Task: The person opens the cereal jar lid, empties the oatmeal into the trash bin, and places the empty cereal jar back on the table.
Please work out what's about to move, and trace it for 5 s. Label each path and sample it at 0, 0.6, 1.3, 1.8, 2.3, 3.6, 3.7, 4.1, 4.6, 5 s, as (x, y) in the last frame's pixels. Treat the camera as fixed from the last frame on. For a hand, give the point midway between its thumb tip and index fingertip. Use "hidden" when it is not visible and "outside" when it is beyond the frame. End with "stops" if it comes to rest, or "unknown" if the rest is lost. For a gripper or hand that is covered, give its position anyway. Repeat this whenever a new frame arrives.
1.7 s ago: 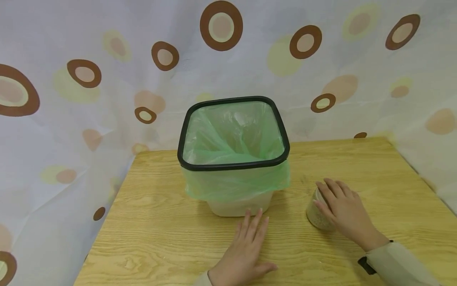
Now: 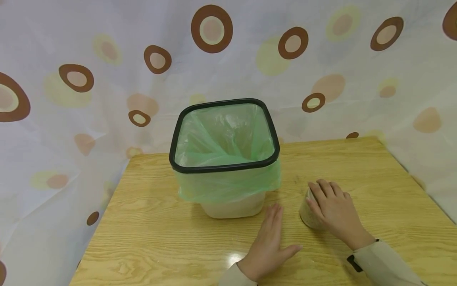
left hand: (294, 221) (298, 218) (305, 212) (309, 206) (315, 204) (316, 199) stops
right hand: (309, 189) (309, 188) (309, 189) (309, 189) (309, 188) (302, 192) (302, 192) (300, 188) (300, 190) (304, 185)

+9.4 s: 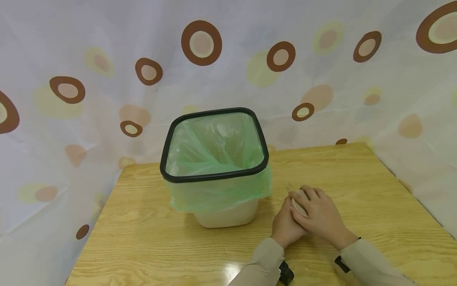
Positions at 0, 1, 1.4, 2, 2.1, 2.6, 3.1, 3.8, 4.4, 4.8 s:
round beige jar lid: (302, 207) (303, 206) (304, 207) (306, 207) (307, 207) (318, 205) (328, 205) (338, 206) (342, 210) (340, 212)
right hand: (293, 198) (293, 197) (292, 202) (294, 203) (295, 202) (305, 199) (314, 199) (325, 198) (330, 202) (328, 205)

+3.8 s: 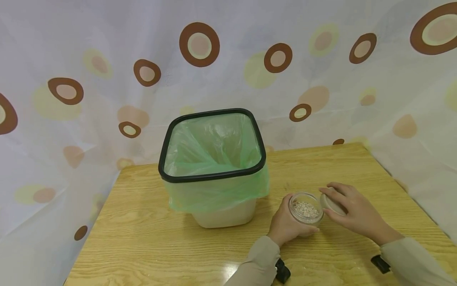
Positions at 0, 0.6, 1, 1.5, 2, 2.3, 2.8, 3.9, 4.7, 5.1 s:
clear cereal jar: (305, 213) (305, 213) (304, 213) (304, 213) (304, 214) (303, 214) (303, 214) (299, 214) (292, 216) (291, 217)
round beige jar lid: (335, 205) (339, 209) (337, 211) (335, 216) (333, 218) (332, 219) (329, 222) (335, 227) stops
oatmeal flakes: (306, 210) (306, 211) (304, 211) (304, 211) (305, 211) (304, 211) (304, 211) (299, 210) (292, 211) (291, 212)
left hand: (308, 206) (308, 207) (307, 207) (308, 208) (307, 208) (308, 208) (307, 208) (305, 206) (298, 205) (296, 204)
right hand: (322, 198) (327, 201) (326, 205) (324, 209) (323, 213) (323, 214) (320, 220) (327, 205) (328, 197) unknown

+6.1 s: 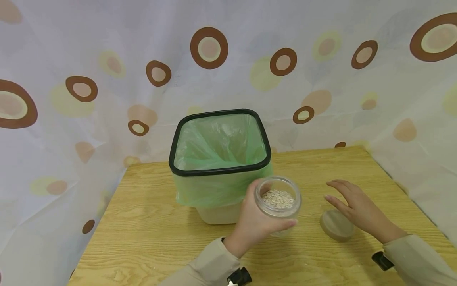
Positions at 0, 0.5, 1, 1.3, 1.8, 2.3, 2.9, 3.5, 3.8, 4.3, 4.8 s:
clear cereal jar: (278, 205) (268, 204) (258, 205) (250, 203) (236, 202) (224, 204) (210, 205) (202, 203) (194, 200) (184, 199) (169, 197)
oatmeal flakes: (278, 199) (268, 200) (258, 201) (250, 199) (237, 198) (225, 200) (212, 200) (203, 198) (196, 195) (186, 194) (171, 193)
left hand: (285, 196) (276, 196) (266, 197) (258, 196) (245, 195) (234, 197) (222, 196) (213, 195) (206, 191) (196, 191) (181, 188)

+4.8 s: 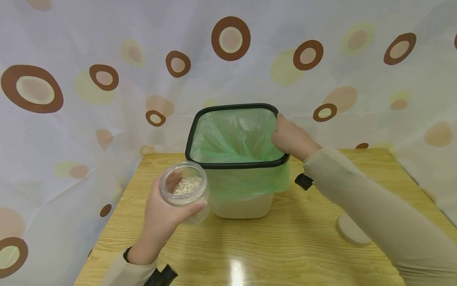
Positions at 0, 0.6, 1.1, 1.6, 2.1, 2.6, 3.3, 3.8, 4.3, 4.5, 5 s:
clear cereal jar: (185, 190) (165, 166) (161, 150) (163, 135) (170, 129) (182, 124) (193, 121) stops
oatmeal flakes: (187, 186) (167, 162) (163, 146) (164, 131) (171, 127) (187, 127) (204, 127) (219, 139) (215, 136) stops
left hand: (197, 182) (176, 159) (172, 144) (175, 131) (181, 128) (193, 123) (201, 120) (209, 120) stops

